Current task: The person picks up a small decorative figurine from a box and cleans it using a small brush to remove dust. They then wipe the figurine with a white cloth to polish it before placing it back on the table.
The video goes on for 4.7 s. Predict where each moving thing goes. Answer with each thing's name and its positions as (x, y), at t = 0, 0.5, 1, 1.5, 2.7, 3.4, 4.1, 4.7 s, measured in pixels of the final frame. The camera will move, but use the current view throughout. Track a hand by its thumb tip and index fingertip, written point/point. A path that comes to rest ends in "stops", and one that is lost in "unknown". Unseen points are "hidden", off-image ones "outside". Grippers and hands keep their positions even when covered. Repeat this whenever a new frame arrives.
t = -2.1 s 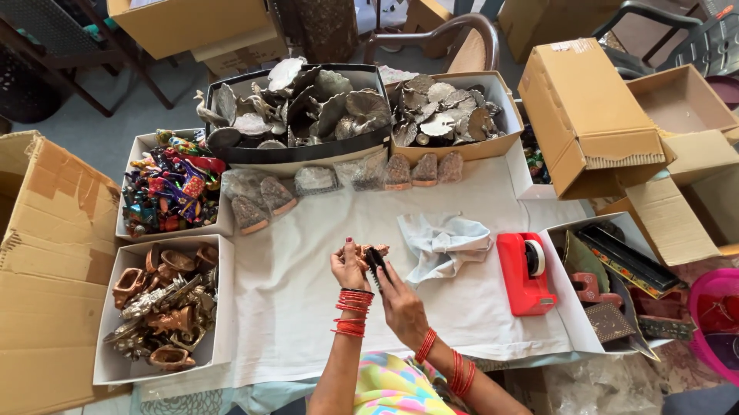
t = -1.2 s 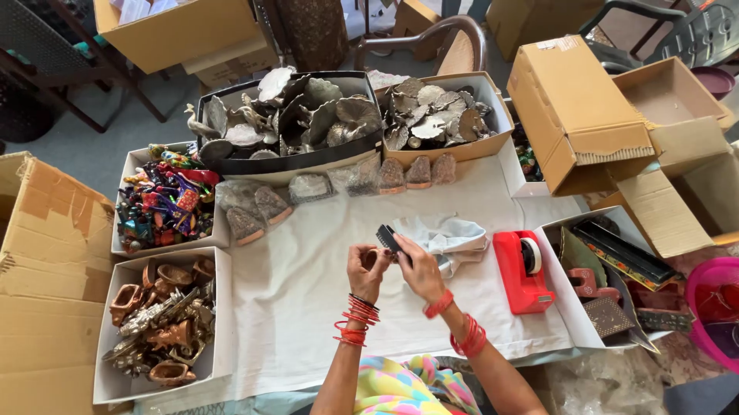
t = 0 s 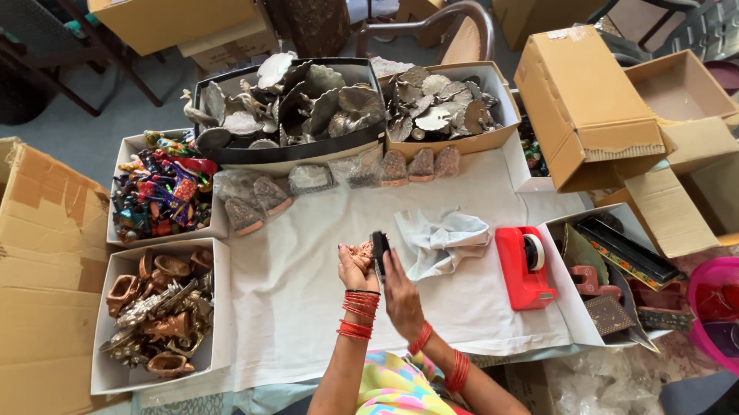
small copper figurine: (363, 254) (367, 253) (368, 254) (370, 255) (364, 249) (379, 253) stops
small black brush: (380, 252) (391, 243) (392, 247) (393, 245) (389, 258) (398, 238) stops
left hand: (337, 248)/(351, 248) (340, 250)/(350, 247) (342, 251)/(353, 250) (350, 251)/(357, 250) (345, 242)/(351, 243) (374, 246)/(378, 245) (382, 254)/(386, 252) (369, 247)/(376, 249)
right hand: (387, 278)/(389, 251) (396, 270)/(400, 244) (394, 269)/(402, 243) (393, 266)/(400, 244) (396, 285)/(388, 260) (408, 256)/(399, 233) (410, 247)/(403, 229) (413, 252)/(411, 228)

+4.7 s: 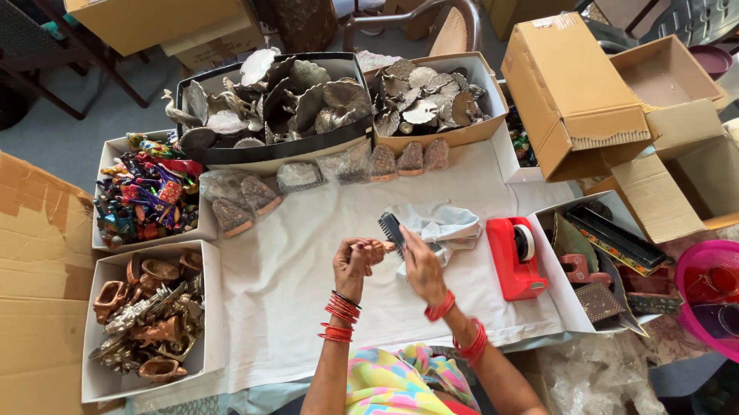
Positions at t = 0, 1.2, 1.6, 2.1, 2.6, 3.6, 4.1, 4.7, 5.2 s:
small copper figurine: (375, 249) (354, 253) (357, 250) (365, 247) (363, 246) (381, 254) (385, 248) stops
small black brush: (393, 232) (390, 252) (387, 241) (395, 227) (392, 232) (395, 232) (412, 219) (382, 230) (376, 234)
left hand: (362, 243)/(369, 245) (329, 243)/(342, 243) (332, 244)/(343, 242) (336, 247)/(353, 241) (336, 245)/(350, 240) (351, 240)/(366, 242) (360, 244)/(371, 241) (366, 243)/(374, 232) (365, 244)/(380, 241)
right hand: (406, 247)/(403, 223) (406, 277)/(400, 249) (397, 266)/(399, 236) (393, 253)/(404, 231) (390, 252)/(399, 235) (416, 242)/(407, 225) (415, 239)/(417, 218) (395, 253)/(386, 230) (392, 256)/(382, 234)

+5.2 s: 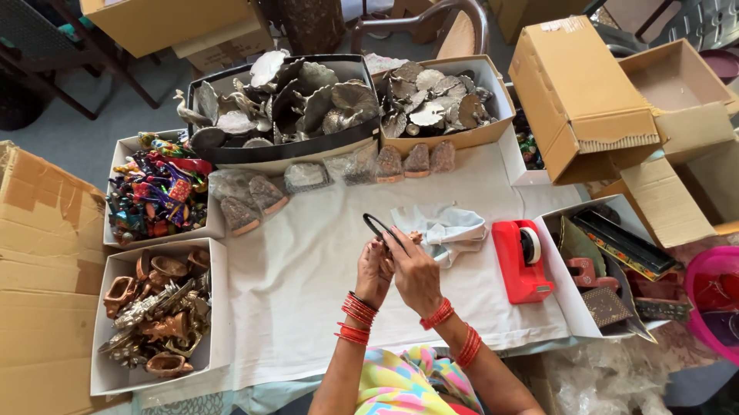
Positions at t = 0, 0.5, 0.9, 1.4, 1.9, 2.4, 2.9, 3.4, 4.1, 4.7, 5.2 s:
small copper figurine: (387, 247) (385, 244) (377, 236) (368, 240) (372, 241) (373, 238) (374, 240) (401, 240) (399, 241) (381, 247) (372, 250)
small black brush: (381, 232) (383, 242) (390, 264) (378, 267) (381, 268) (375, 266) (364, 255) (383, 232) (418, 266) (390, 271) (374, 271)
left hand: (370, 242)/(385, 240) (364, 243)/(386, 238) (354, 244)/(366, 234) (350, 245)/(355, 229) (356, 246)/(364, 231) (352, 242)/(367, 231) (348, 244)/(369, 234) (375, 248)/(385, 248) (380, 245)/(391, 235) (356, 241)/(382, 238) (346, 235)/(377, 240)
right hand: (397, 254)/(387, 231) (400, 265)/(392, 247) (401, 293)/(400, 266) (388, 295)/(384, 270) (388, 299)/(387, 273) (379, 298)/(379, 271) (367, 284)/(368, 258) (391, 260)/(389, 237) (433, 292)/(424, 267) (398, 299)/(397, 274) (382, 300)/(379, 273)

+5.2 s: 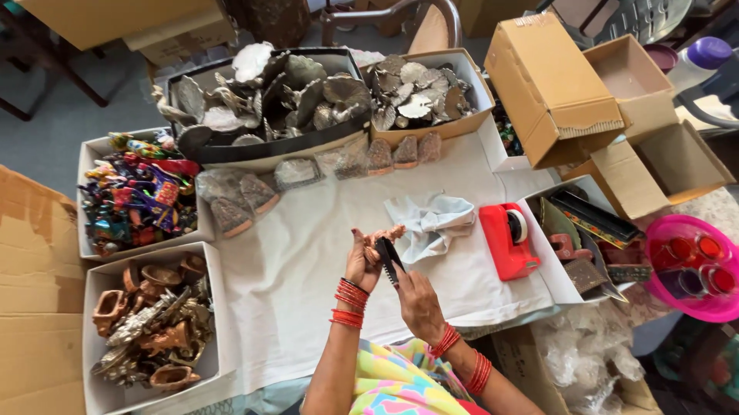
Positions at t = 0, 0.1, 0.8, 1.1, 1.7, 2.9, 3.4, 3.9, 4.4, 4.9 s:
small copper figurine: (380, 240) (377, 237) (392, 232) (378, 228) (378, 227) (392, 227) (391, 227) (383, 231) (377, 231) (375, 232)
small black brush: (389, 259) (385, 251) (398, 225) (396, 249) (401, 251) (395, 235) (397, 240) (398, 252) stops
right hand: (399, 287)/(395, 261) (398, 277)/(391, 251) (411, 250)/(405, 226) (407, 274)/(403, 251) (412, 274)/(407, 251) (415, 255)/(404, 235) (418, 259)/(406, 241) (417, 269)/(405, 252) (417, 274)/(408, 258) (413, 275)/(406, 259)

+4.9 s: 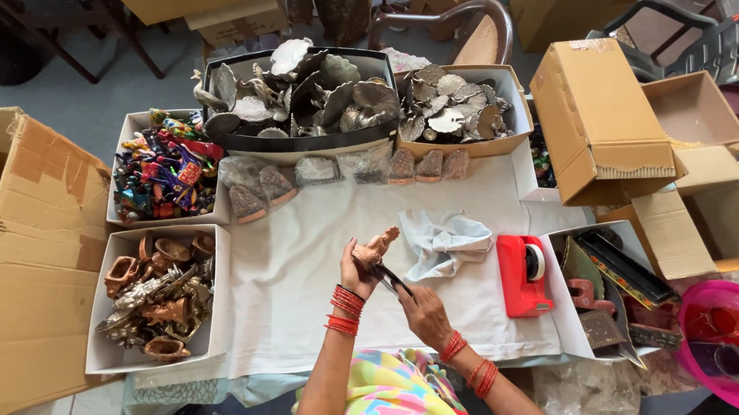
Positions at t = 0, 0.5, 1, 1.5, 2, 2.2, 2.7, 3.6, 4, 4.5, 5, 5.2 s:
small black brush: (389, 279) (393, 264) (391, 264) (380, 267) (378, 247) (386, 274) (381, 270) (396, 219) (382, 251) (379, 264) (376, 266) (379, 243)
left hand: (355, 237)/(387, 233) (355, 236)/(381, 236) (359, 240)/(385, 242) (357, 237)/(386, 240) (356, 237)/(386, 242) (353, 237)/(371, 237) (347, 235)/(364, 237) (362, 240)/(372, 242) (357, 238)/(365, 245) (357, 237)/(365, 245) (348, 242)/(358, 251) (353, 242)/(363, 251)
right hand: (403, 299)/(397, 282) (402, 287)/(400, 269) (405, 285)/(396, 266) (395, 286)/(386, 269) (392, 273)/(387, 252) (396, 298)/(393, 279) (389, 296)/(387, 273) (396, 243)/(399, 222) (388, 275)/(389, 254) (385, 291)/(385, 268) (386, 288)/(385, 266) (387, 268)/(383, 247)

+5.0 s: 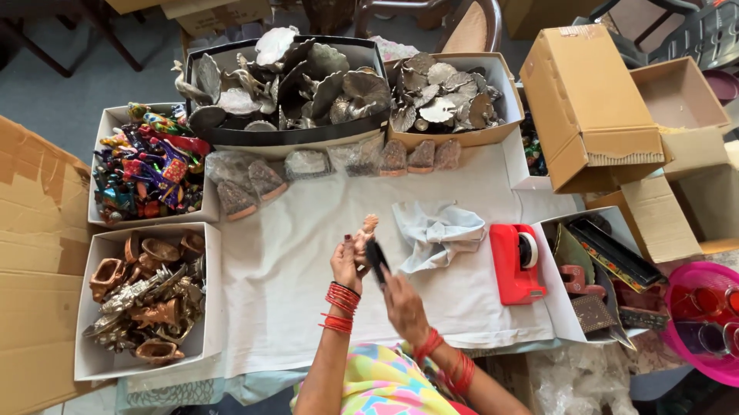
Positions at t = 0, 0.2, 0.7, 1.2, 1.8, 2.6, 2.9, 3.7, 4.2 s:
small copper figurine: (365, 236) (368, 245) (370, 228) (359, 240) (371, 244) (389, 248) (377, 244) (383, 260) (395, 251)
small black brush: (376, 261) (380, 236) (379, 255) (376, 270) (383, 274) (379, 238) (399, 270) (380, 241) (376, 248)
left hand: (347, 235)/(357, 244) (352, 236)/(362, 245) (355, 231)/(360, 243) (342, 233)/(357, 227) (359, 239)/(374, 237) (363, 232)/(397, 237) (348, 226)/(375, 237) (358, 236)/(385, 250) (363, 243)/(387, 251)
right hand: (387, 282)/(385, 260) (388, 263)/(384, 241) (391, 281)/(386, 260) (387, 296)/(383, 274) (394, 296)/(390, 276) (394, 264)/(389, 242) (408, 291)/(405, 271) (394, 268)/(389, 244) (392, 273)/(384, 248)

